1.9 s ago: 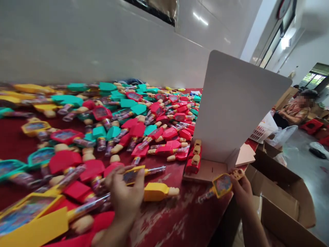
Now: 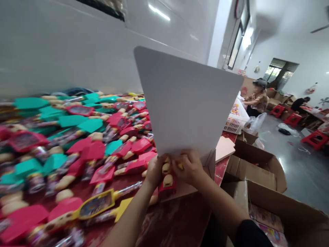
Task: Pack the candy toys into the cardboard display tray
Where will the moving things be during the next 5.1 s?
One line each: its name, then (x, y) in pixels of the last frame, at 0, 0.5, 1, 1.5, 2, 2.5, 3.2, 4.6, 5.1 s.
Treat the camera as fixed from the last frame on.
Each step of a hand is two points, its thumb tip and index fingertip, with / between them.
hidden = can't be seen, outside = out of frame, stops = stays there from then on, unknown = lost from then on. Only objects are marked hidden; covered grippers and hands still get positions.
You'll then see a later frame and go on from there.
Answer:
cardboard display tray: (186, 130) (186, 130) (186, 130) (186, 130) (186, 130) (191, 127) (176, 130) stops
yellow candy toy: (123, 208) (123, 208) (123, 208) (123, 208) (123, 208) (131, 217) (211, 172) (193, 159) (193, 156)
left hand: (168, 154)/(165, 162) (167, 154)/(165, 161) (167, 154)/(163, 165) (166, 155)/(162, 162) (158, 162)/(165, 160) (119, 228)/(134, 203) (194, 192)/(188, 173) (181, 165)/(184, 152) (183, 168)/(184, 155)
right hand: (174, 161)/(174, 160) (174, 152)/(175, 153) (190, 155)/(191, 161) (173, 158)/(176, 165) (178, 158)/(176, 161) (185, 204)/(185, 212) (226, 160)/(222, 167) (197, 149)/(199, 157) (193, 152)/(196, 154)

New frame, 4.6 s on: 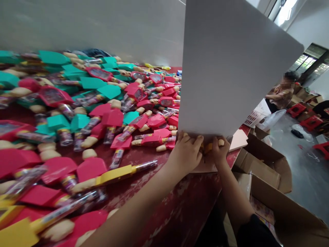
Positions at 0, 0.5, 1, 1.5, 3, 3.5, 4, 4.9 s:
yellow candy toy: (117, 174) (117, 174) (117, 174) (135, 195) hidden hidden hidden (192, 151)
yellow candy toy: (16, 235) (16, 235) (16, 235) (16, 235) (16, 235) outside (150, 197) (211, 163)
left hand: (196, 150)/(201, 138) (199, 154)/(201, 141) outside/(123, 246) outside/(131, 217) (195, 227)/(194, 214) unknown
right hand: (215, 137)/(215, 146) (208, 139)/(211, 141) (114, 199)/(103, 186) (117, 204)/(124, 201) unknown

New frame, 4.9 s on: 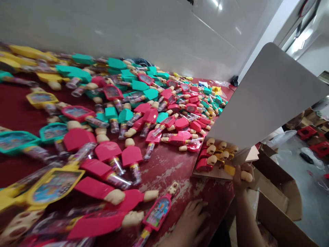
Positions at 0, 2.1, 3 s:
yellow candy toy: (231, 170) (228, 156) (228, 156)
yellow candy toy: (54, 187) (208, 180) (215, 177)
right hand: (237, 165)/(239, 173) (211, 174)/(214, 175) (218, 175)/(218, 178)

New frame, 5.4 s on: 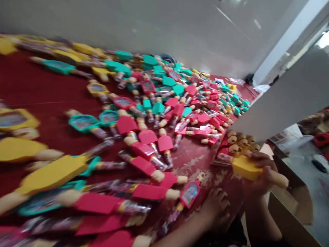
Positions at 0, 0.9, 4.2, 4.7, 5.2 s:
cardboard display tray: (283, 106) (283, 106) (283, 106) (246, 111) (243, 109)
yellow candy toy: (248, 167) (249, 166) (255, 161) stops
green candy toy: (47, 198) hidden hidden hidden (130, 168)
right hand: (262, 165)/(256, 170) (256, 158)/(255, 164) (247, 180)/(255, 174) (245, 162)/(241, 157) (239, 175)/(237, 169)

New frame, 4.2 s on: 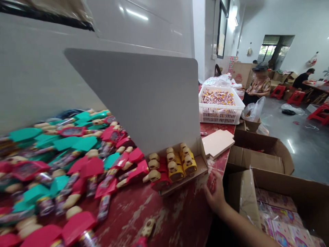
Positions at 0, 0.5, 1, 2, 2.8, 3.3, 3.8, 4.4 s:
cardboard display tray: (159, 123) (153, 124) (153, 122) (100, 143) stops
green candy toy: hidden hidden outside outside (177, 184) (175, 182) (170, 164) (173, 158)
right hand: (205, 186)/(211, 172) (202, 165)/(198, 162) (196, 187)/(200, 178) unknown

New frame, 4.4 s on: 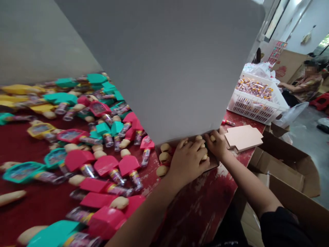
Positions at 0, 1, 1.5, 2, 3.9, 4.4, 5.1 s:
green candy toy: (210, 140) (211, 149) stops
green candy toy: (54, 235) (35, 236) (147, 198) (233, 169) (211, 154) stops
green candy toy: (24, 172) (24, 172) (24, 172) (24, 172) (24, 172) (78, 182) (172, 198)
left hand: (205, 156)/(204, 153) (80, 238)/(76, 230) unknown
right hand: (206, 134)/(210, 139) (236, 161)/(236, 144) (243, 207)/(228, 174) (245, 157)/(239, 166) (223, 185)/(222, 177) (225, 188)/(229, 174) (224, 228)/(222, 187)

